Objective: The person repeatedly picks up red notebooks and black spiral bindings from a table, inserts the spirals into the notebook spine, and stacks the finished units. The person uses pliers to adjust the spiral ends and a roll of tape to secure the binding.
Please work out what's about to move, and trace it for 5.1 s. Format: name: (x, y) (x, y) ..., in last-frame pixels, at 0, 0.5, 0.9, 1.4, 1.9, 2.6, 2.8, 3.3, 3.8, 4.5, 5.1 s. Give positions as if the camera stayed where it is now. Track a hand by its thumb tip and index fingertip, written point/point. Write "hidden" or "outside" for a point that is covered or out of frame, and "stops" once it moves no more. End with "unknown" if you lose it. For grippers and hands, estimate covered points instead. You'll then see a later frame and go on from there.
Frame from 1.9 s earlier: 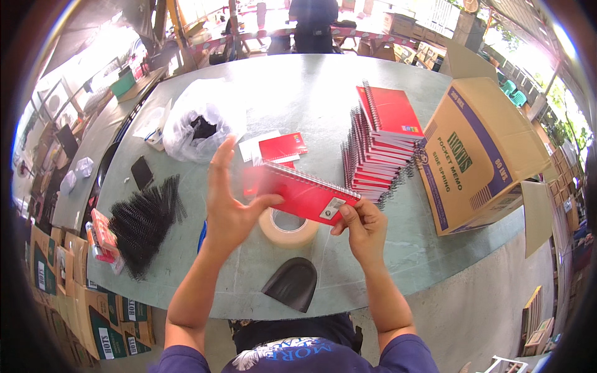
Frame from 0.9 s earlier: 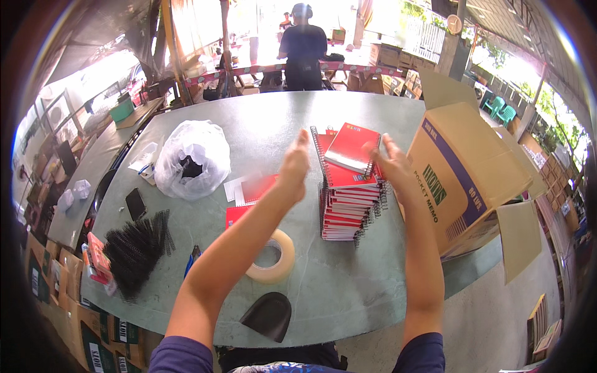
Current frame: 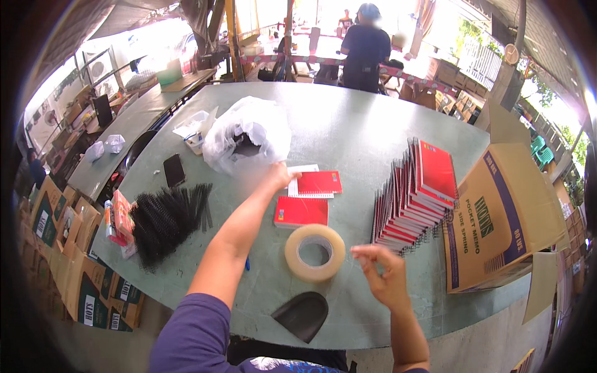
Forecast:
red spiral notebook: (318, 183) (326, 190) (321, 163) (322, 245) (312, 253) (314, 253) (300, 253) (294, 252) (297, 256) (292, 258) (288, 260)
black spiral coil: hidden hidden hidden hidden hidden hidden hidden (204, 192) (215, 189) (264, 244) (259, 243)
left hand: (304, 177)/(290, 164) (314, 200)/(303, 172) (317, 176)/(314, 161) (296, 231)/(307, 225) (309, 251)/(306, 231) (316, 263)/(312, 248) (310, 259)/(310, 249) (223, 203)/(215, 201) (220, 197)/(217, 187) (284, 246)/(280, 241) (280, 246)/(277, 244)
right hand: (366, 259)/(361, 251) (356, 269)/(353, 264) (356, 267)/(357, 261) (343, 250)/(347, 239) (344, 251)/(355, 237) (321, 260)/(335, 243) (311, 252)/(330, 227) (317, 250)/(315, 239) (300, 243)/(300, 235) (298, 243)/(297, 238) (297, 247)/(296, 240)

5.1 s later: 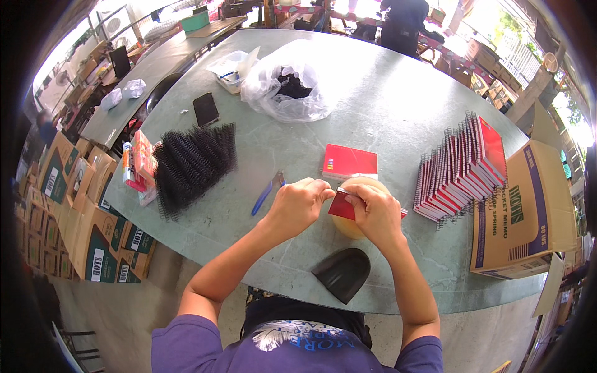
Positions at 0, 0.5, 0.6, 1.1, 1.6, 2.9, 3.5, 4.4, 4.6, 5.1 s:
red spiral notebook: (357, 209) (356, 209) (357, 209) (361, 210) (375, 205) (380, 221) (362, 211) (352, 207) (357, 203) (516, 118)
black rounded rubber pad: (342, 274) (342, 274) (342, 274) (342, 274) (350, 245) (373, 206) (339, 271) stops
black spiral coil: (306, 189) (306, 183) (308, 184) (315, 186) (339, 175) hidden (350, 201) (354, 199) (358, 195) (508, 118)
left hand: (331, 194)/(326, 191) (334, 190)/(329, 183) (334, 190)/(330, 178) (336, 197)/(331, 182) (344, 245)/(354, 224) (368, 207)/(381, 196) (345, 258)/(350, 245) (387, 233)/(391, 221) (384, 231)/(388, 225) (381, 189)/(391, 167)
right hand: (349, 197)/(348, 190) (349, 197)/(348, 192) (349, 197)/(348, 191) (354, 205)/(357, 192) (383, 210)/(383, 200) (368, 226)/(364, 208) (370, 221)/(367, 205) (381, 228)/(382, 221) (382, 228)/(382, 222) (510, 167)/(512, 150)

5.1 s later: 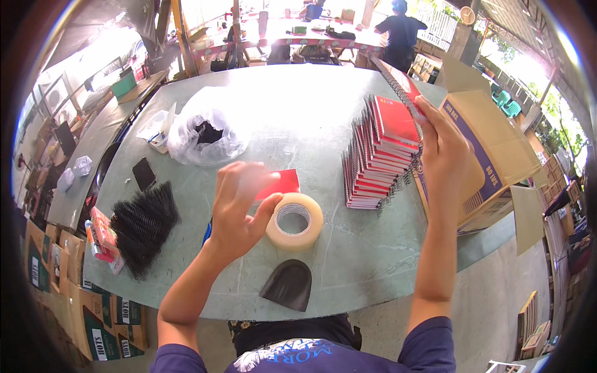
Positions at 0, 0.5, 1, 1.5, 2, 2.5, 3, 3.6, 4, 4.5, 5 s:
red spiral notebook: (398, 82) (398, 114) (400, 121) stops
red spiral notebook: (279, 182) (279, 182) (271, 186) (312, 209) (289, 223) (287, 225) (296, 226) (294, 230) (290, 228) (289, 232) (304, 230)
black spiral coil: (392, 86) (381, 116) (378, 121) stops
black spiral coil: hidden hidden hidden hidden (169, 189) (178, 182) (255, 232) (243, 226) (233, 229) (246, 223) (269, 223)
left hand: (282, 202)/(279, 182) (231, 225)/(228, 218) (218, 245)/(215, 240) (290, 216)/(291, 204) (180, 188)/(171, 191) (187, 185)/(178, 184) (259, 235)/(261, 208) (262, 230)/(257, 223) (258, 223)/(254, 215) (255, 228)/(251, 217) (282, 242)/(266, 230)
right hand: (414, 131)/(410, 115) (385, 139)/(385, 124) (257, 210)/(256, 205) (323, 198)/(324, 180) (283, 224)/(282, 212) (277, 219)/(278, 211) (281, 226)/(279, 213) (277, 224)/(277, 220) (278, 226)/(274, 219) (279, 231)/(280, 218) (310, 230)/(312, 221)

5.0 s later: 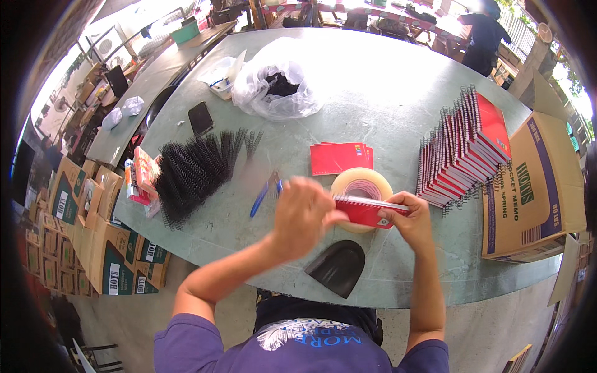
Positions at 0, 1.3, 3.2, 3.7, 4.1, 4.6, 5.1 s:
red spiral notebook: (368, 212) (365, 211) (341, 206) (344, 204) (388, 189) (524, 86) (491, 119)
black rounded rubber pad: (338, 267) (317, 189) (331, 263) stops
black spiral coil: (333, 197) (346, 199) (339, 197) (342, 197) (396, 172) (522, 67) (470, 108)
left hand: (345, 222)/(331, 205) (333, 209)/(345, 196) (385, 224)/(391, 212) (380, 222)/(385, 216) (374, 174)/(379, 133) (514, 113)/(528, 105) (345, 142)/(351, 134)
right hand: (376, 213)/(380, 204) (368, 214)/(367, 203) (378, 222)/(378, 215) (378, 221)/(377, 217) (413, 201)/(413, 194) (542, 147)/(526, 130) (491, 152)/(495, 133)

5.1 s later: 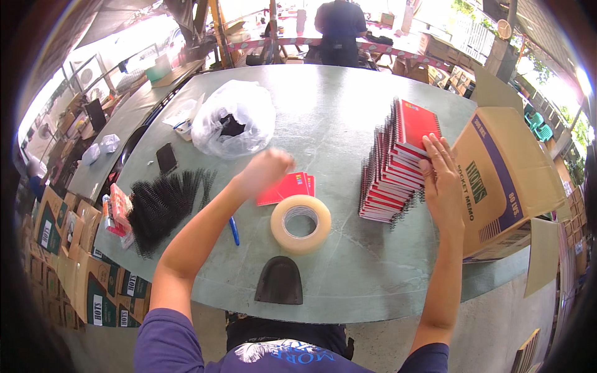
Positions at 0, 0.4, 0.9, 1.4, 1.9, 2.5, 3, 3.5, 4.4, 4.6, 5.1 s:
red spiral notebook: (283, 188) (287, 188) (299, 222) (298, 226) (300, 228) (300, 229) (300, 232) (303, 226) (301, 226) (305, 223) (309, 228)
black rounded rubber pad: (280, 282) (280, 282) (280, 282) (280, 282) (280, 282) (280, 282) (280, 282) (280, 282) (282, 285) (274, 286) (263, 218)
black spiral coil: hidden hidden (211, 183) (222, 193) (254, 222) (253, 225) (259, 214) (255, 207) (253, 215) (259, 205) (263, 206)
left hand: (288, 172)/(293, 164) (275, 196)/(277, 185) (217, 184)/(208, 187) (227, 190)/(225, 181) (268, 226)/(269, 214) (272, 227)/(271, 225) (263, 217)/(261, 209) (285, 252)/(275, 240) (275, 288)/(297, 264) (270, 289)/(277, 264) (251, 221)/(260, 204)
right hand: (422, 160)/(429, 141) (352, 187)/(356, 167) (309, 223)/(311, 214) (294, 220)/(295, 211) (293, 221)/(291, 213) (291, 222)/(287, 216) (287, 218)/(283, 206) (305, 229)/(310, 217) (309, 230)/(308, 217) stops

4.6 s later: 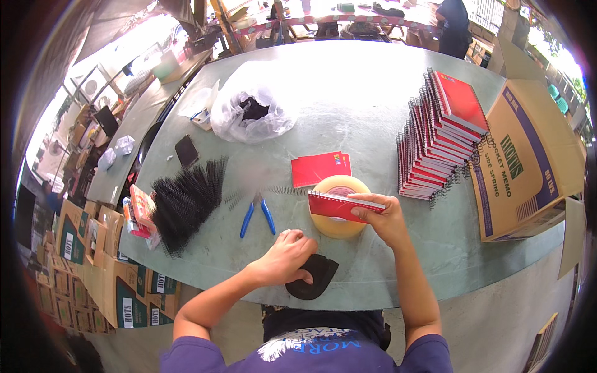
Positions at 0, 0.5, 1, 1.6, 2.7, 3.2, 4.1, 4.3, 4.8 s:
red spiral notebook: (343, 207) (348, 212) (345, 208) (356, 208) (346, 212) (347, 219) (344, 222) (344, 220) (327, 216)
black rounded rubber pad: (313, 277) (304, 208) (314, 243) (327, 179) (333, 277) stops
black spiral coil: (292, 191) (296, 192) (300, 193) hidden (319, 207) (313, 210) (318, 213) (324, 211) (325, 207)
left hand: (309, 280)/(314, 252) (287, 211)/(297, 191) (300, 228)/(318, 209) (303, 181)/(309, 151) (352, 224)/(346, 208) (350, 218)/(343, 213) (351, 220)/(349, 203) (359, 219)/(355, 203) (375, 231)/(373, 216)
right hand: (350, 213)/(348, 198) (349, 214)/(345, 201) (351, 215)/(347, 205) (355, 218)/(350, 205) (351, 219)/(348, 209) (366, 218)/(363, 209) (367, 214)/(363, 207) (368, 220)/(365, 211) (370, 225)/(367, 220)

